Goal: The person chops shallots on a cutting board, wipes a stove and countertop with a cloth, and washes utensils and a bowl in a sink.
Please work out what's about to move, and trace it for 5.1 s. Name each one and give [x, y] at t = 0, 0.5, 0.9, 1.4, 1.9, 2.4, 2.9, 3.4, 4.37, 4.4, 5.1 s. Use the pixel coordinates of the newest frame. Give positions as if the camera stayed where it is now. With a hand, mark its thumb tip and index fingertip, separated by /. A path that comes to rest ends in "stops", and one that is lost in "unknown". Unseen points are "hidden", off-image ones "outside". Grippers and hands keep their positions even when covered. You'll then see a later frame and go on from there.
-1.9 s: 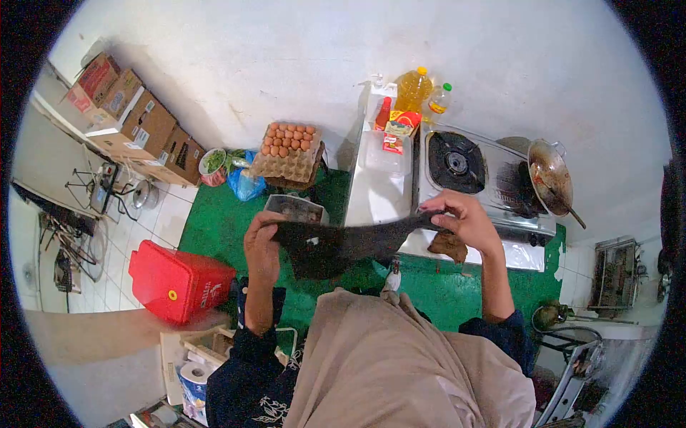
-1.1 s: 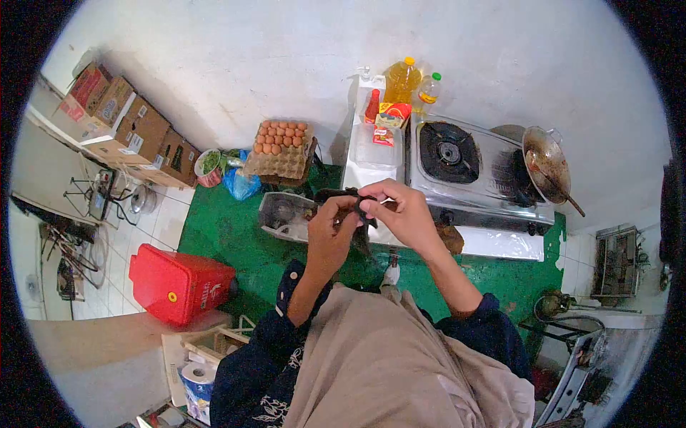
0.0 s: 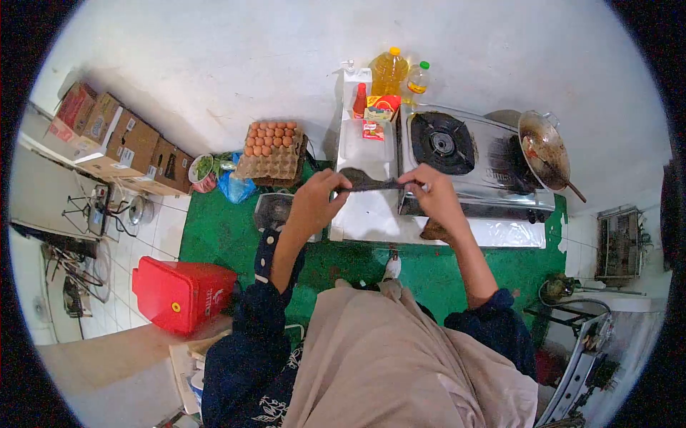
black cloth: [367, 181] [367, 213] [371, 201] [378, 183] stops
brown cloth: [433, 230] [433, 230] [433, 230] [445, 232] [456, 226] [442, 193] [452, 238] [405, 227] [465, 226] [453, 230] [552, 205]
left hand: [345, 196]/[344, 188] [345, 241]/[347, 235] [371, 214]/[369, 197] [386, 197]/[385, 177] [387, 197]/[385, 179] [372, 210]/[374, 190] [366, 216]/[374, 191] [366, 217]/[375, 191] [362, 215]/[369, 193] [362, 216]/[367, 194] [394, 203]/[386, 201]
right hand: [409, 188]/[403, 181] [388, 234]/[385, 230] [413, 232]/[410, 222] [453, 242]/[450, 233] [454, 228]/[454, 230] [440, 207]/[441, 198] [453, 251]/[456, 242] [403, 230]/[407, 221] [463, 239]/[463, 238] [452, 241]/[451, 238] [555, 210]/[551, 206]

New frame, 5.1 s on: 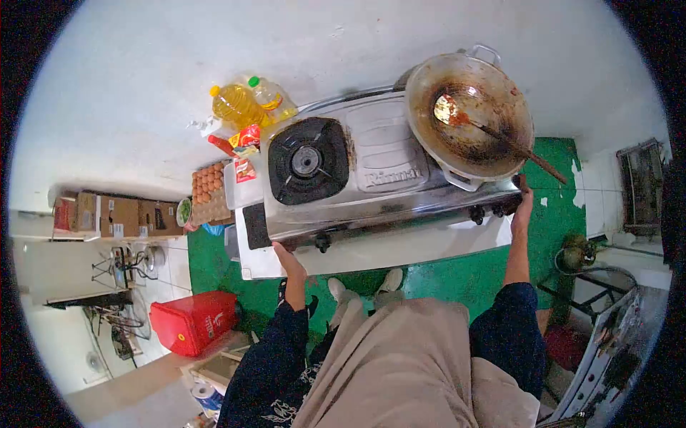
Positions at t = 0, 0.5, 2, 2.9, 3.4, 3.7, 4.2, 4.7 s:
brown cloth: [522, 184] [521, 187] [437, 238] [374, 234] [358, 267] [279, 301] [273, 305] [237, 309]
left hand: [272, 244]/[278, 236] [268, 237]/[276, 227] [272, 254]/[263, 243] [263, 251]/[264, 231] [257, 258]/[256, 240] [265, 271]/[263, 258] [260, 299]/[263, 293] [230, 310]/[225, 286]
right hand: [526, 191]/[522, 184] [525, 194]/[520, 187] [431, 249]/[436, 241] [370, 242]/[381, 231] [358, 277]/[360, 264] [288, 302]/[284, 295] [276, 306]/[278, 304] [236, 306]/[242, 288]

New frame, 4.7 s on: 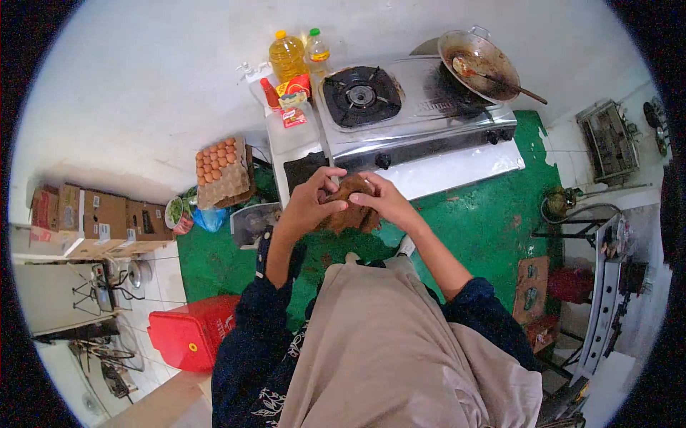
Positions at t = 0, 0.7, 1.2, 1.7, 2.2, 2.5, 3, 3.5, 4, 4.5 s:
brown cloth: [350, 207] [295, 181] [311, 202] [307, 202] [303, 197] [289, 171] [299, 199] [301, 195] [306, 198] [299, 168]
left hand: [344, 207]/[341, 175] [284, 200]/[288, 191] [299, 223]/[298, 212] [297, 214]/[295, 205] [299, 215]/[299, 199] [273, 178]/[273, 169] [295, 238]/[294, 228] [284, 196]/[271, 185] [293, 214]/[288, 214] [289, 185]/[278, 177]
right hand: [351, 201]/[352, 183] [322, 191]/[316, 186] [328, 201]/[325, 192] [323, 194]/[321, 185] [316, 209]/[311, 202] [310, 160]/[306, 151] [334, 223]/[329, 217] [317, 183]/[316, 173] [322, 205]/[327, 201] [318, 182]/[323, 174]

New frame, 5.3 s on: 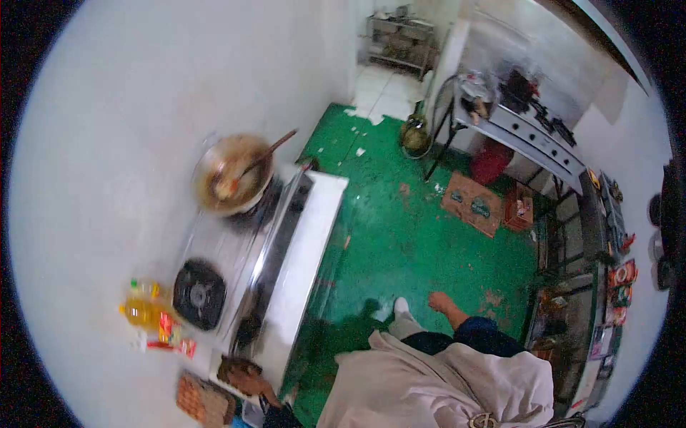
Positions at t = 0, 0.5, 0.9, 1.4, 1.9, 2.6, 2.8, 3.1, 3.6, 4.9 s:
left hand: [263, 348]/[245, 344] [379, 220]/[369, 210] [378, 161]/[371, 157] [389, 106]/[387, 106] [361, 92]/[359, 95] [381, 53]/[379, 55] [379, 47]/[379, 48] [384, 30]/[385, 32] [408, 25]/[409, 27] [414, 14]/[411, 12]
right hand: [429, 303]/[432, 302] [466, 251]/[468, 250] [410, 162]/[408, 161] [446, 164]/[449, 167] [402, 80]/[402, 82] [422, 74]/[423, 77] [418, 46]/[418, 48] [411, 19]/[411, 20] stops

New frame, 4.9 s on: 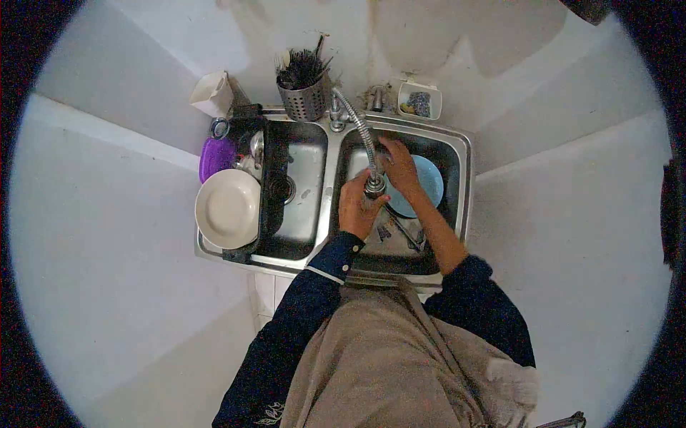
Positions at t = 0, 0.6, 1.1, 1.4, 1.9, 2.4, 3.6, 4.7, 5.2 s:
yellow-green dish sponge: hidden hidden [395, 196] [418, 107] [429, 103] [388, 228] [407, 229] [394, 227] [389, 237]
metal spoon: hidden hidden hidden hidden hidden [374, 238] [398, 241] [387, 246] [386, 219]
left hand: [387, 199]/[367, 170] [339, 241]/[335, 232] [367, 213]/[366, 201] [372, 211]/[375, 216] [348, 231]/[350, 233] [369, 241]/[371, 239] [392, 259]/[392, 256] [381, 260]/[379, 257] [378, 236]/[372, 230]
right hand: [382, 155]/[381, 142] [359, 192]/[349, 190] [384, 195]/[387, 195] [416, 113]/[420, 113] [428, 103]/[431, 104] [387, 223]/[395, 229] [410, 237]/[413, 228] [395, 232]/[403, 217] [381, 243]/[392, 232]

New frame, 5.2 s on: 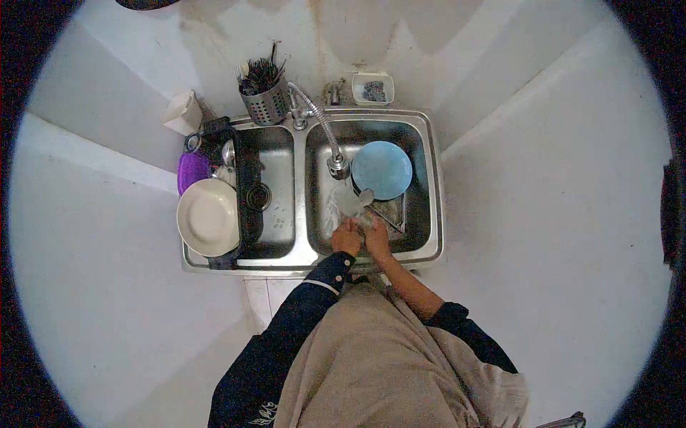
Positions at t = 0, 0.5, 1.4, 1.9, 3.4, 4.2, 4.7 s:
yellow-green dish sponge: [366, 219] [362, 226] [362, 226] [362, 226] [343, 227] [352, 226] [341, 228]
metal spoon: [360, 204] [352, 208] [337, 196] [339, 196] [281, 51] hidden hidden
left hand: [354, 222]/[348, 218] [349, 225]/[349, 222] [340, 205]/[342, 202] [342, 203]/[344, 201] [340, 226]/[336, 225] [343, 230]/[343, 225] [343, 233]/[339, 229]
right hand: [358, 225]/[368, 214] [343, 192]/[353, 181] [337, 194]/[334, 190] [341, 193]/[341, 190] [312, 28]/[311, 21] [365, 90]/[369, 90] [364, 219]/[367, 218]

